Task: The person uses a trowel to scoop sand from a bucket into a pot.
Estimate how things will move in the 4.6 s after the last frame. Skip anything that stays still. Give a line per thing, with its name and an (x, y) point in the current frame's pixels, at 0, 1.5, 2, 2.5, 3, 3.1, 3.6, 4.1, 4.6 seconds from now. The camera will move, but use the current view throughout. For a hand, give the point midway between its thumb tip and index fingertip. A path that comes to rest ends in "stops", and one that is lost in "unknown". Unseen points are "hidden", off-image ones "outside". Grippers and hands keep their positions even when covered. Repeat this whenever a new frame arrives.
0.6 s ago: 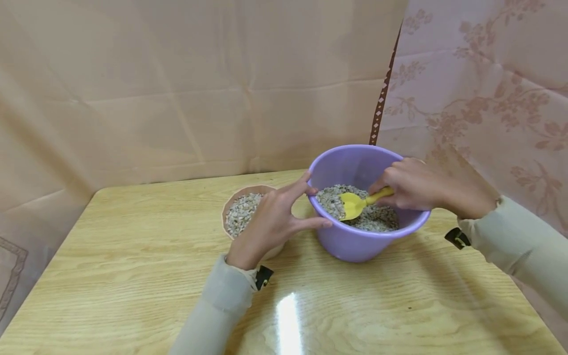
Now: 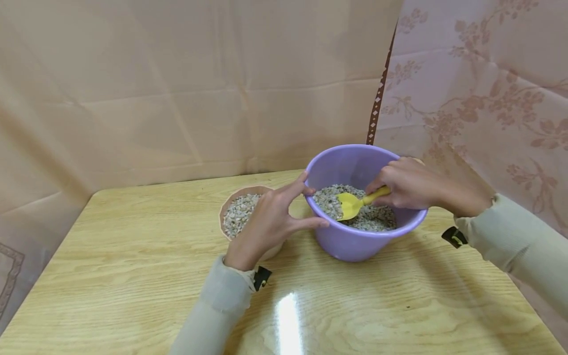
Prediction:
right hand: (368, 203) (366, 202) (367, 203) (366, 201) (367, 198) (368, 197) (371, 195) stops

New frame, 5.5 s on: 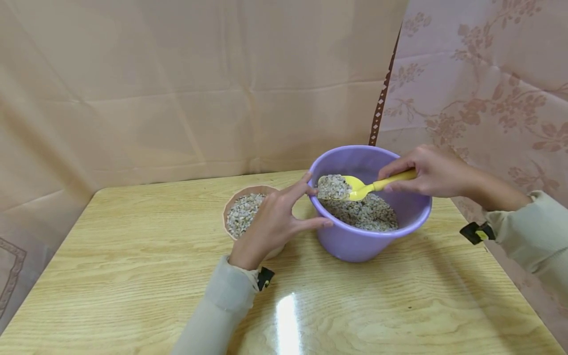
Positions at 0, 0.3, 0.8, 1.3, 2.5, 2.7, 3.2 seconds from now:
yellow plastic trowel: (364, 189) (365, 187) (366, 183) (370, 181) (367, 173) (362, 175) (349, 177)
left hand: (327, 205) (326, 201) (324, 198) (324, 198) (319, 205) (307, 205) (286, 217)
right hand: (381, 187) (383, 186) (386, 183) (390, 181) (388, 173) (383, 174) (369, 176)

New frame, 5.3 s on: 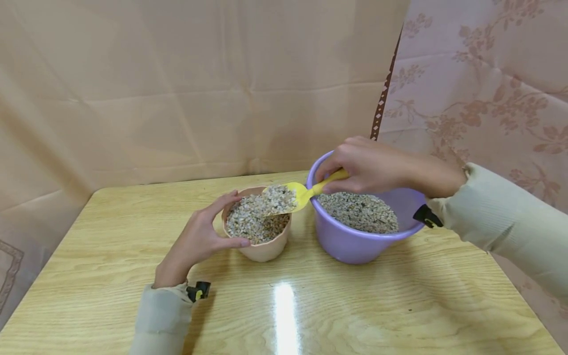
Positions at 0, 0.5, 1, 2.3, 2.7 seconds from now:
yellow plastic trowel: (307, 194) (307, 193) (300, 191) (298, 176) (301, 169)
right hand: (320, 192) (316, 191) (311, 189) (312, 170) (319, 166)

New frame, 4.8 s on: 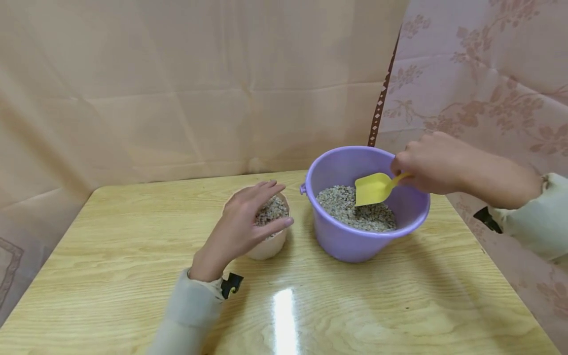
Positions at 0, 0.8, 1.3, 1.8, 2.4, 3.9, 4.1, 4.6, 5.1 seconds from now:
yellow plastic trowel: (382, 185) (396, 192) (396, 195) (383, 200) (385, 200) (377, 201) (377, 201) (370, 200) (360, 200)
left hand: (289, 205) (324, 207) stops
right hand: (398, 186) (410, 185) (409, 185) (396, 187) (400, 186) (394, 201) (392, 202) (383, 200) (369, 200)

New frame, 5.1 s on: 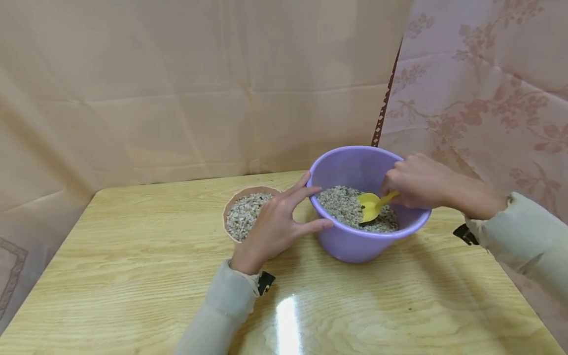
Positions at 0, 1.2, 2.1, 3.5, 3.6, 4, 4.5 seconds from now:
yellow plastic trowel: (375, 204) (367, 202) (364, 204) (361, 204) stops
right hand: (385, 204) (375, 204) (371, 203) (369, 203) (370, 203) (371, 200) (372, 197)

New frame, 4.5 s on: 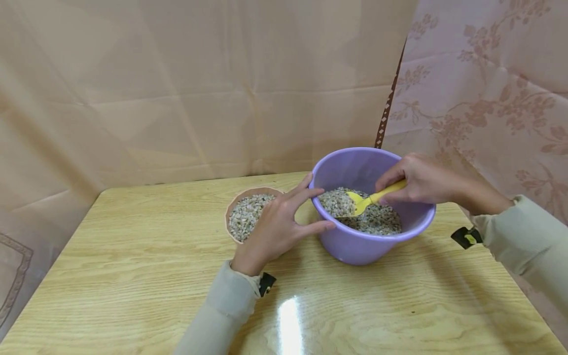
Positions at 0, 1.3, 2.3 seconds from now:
yellow plastic trowel: (366, 202) (367, 194) (360, 181)
left hand: (330, 208) (330, 208) (318, 199)
right hand: (376, 200) (382, 193) (376, 181)

